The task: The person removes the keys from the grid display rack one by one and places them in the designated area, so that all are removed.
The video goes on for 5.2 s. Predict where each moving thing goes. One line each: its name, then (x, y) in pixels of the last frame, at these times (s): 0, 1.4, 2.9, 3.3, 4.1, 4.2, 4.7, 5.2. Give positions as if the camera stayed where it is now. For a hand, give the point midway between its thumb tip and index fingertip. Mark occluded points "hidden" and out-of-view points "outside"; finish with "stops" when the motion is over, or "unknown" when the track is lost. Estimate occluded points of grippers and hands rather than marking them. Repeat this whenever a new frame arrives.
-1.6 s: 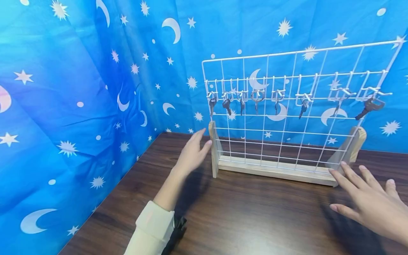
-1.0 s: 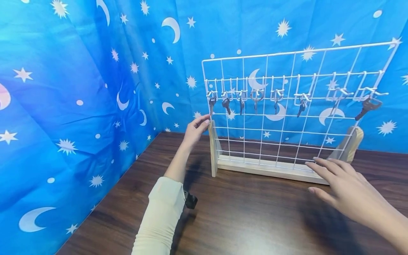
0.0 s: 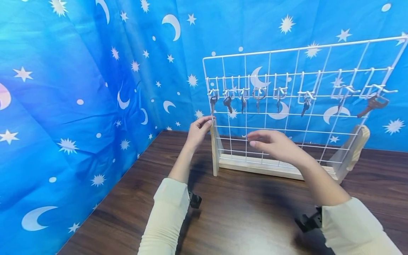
small silver key with ring: (213, 103) (209, 108) (215, 116) (224, 131) (228, 161) (227, 165) (225, 177) (225, 186)
right hand: (251, 140) (212, 101) (219, 114) (227, 128) (232, 158) (231, 162) (231, 177) (232, 183)

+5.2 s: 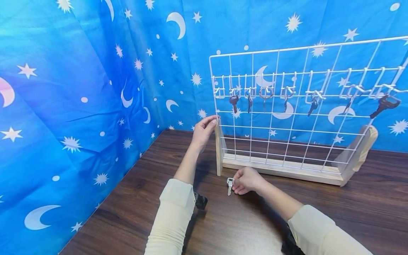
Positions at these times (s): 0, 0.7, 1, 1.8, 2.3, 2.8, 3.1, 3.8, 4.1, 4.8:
shiny silver key with ring: (234, 103) (234, 103) (234, 103) (234, 103) (233, 102) (230, 105) (230, 107) (231, 109) (232, 106) (236, 115)
right hand: (236, 183) (235, 185) (236, 182) (237, 125) (236, 104) (235, 101) (234, 101) (234, 105) (235, 103) (238, 112)

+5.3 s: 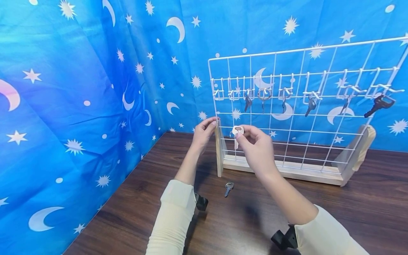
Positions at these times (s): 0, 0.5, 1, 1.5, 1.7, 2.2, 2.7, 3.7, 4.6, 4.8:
shiny silver key with ring: (237, 134) (237, 150) (238, 168) (238, 177) (238, 180) (240, 187) stops
right hand: (239, 131) (239, 148) (241, 164) (241, 176) (240, 180) (242, 186) (243, 188) (244, 185) (253, 122) (252, 109)

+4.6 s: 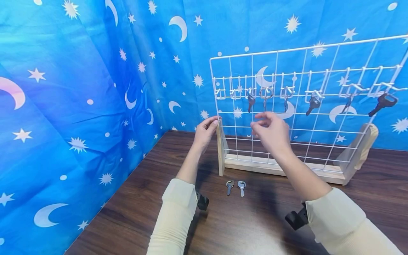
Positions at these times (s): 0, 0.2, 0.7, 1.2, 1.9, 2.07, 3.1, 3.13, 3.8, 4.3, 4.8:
broad-headed silver key with ring: (251, 103) (251, 103) (251, 100) (254, 101) (253, 106) (254, 107) (260, 120) (260, 120) (264, 147) (259, 164) (254, 173)
right hand: (255, 120) (254, 108) (251, 100) (254, 100) (254, 105) (254, 105) (260, 118) (261, 120) (264, 145) (260, 162) (256, 173)

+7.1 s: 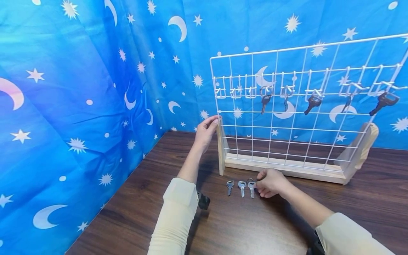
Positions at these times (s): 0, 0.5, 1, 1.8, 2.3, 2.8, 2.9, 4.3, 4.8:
silver key with large ring: (265, 102) (265, 102) (265, 102) (260, 107) (264, 106) (266, 110) (265, 110) (275, 114) (276, 124)
right hand: (258, 183) (262, 167) (266, 127) (263, 101) (263, 102) (265, 105) (265, 106) (274, 110) (275, 122)

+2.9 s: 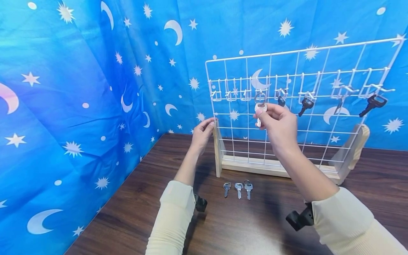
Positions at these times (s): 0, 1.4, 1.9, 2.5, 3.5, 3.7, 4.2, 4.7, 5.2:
silver key with large ring: (260, 112) (270, 116) (271, 126) (270, 139) (266, 160) (264, 166) (260, 174) (260, 181) (259, 186)
right hand: (259, 108) (268, 112) (270, 123) (270, 137) (267, 159) (264, 164) (261, 174) (260, 182) (259, 187)

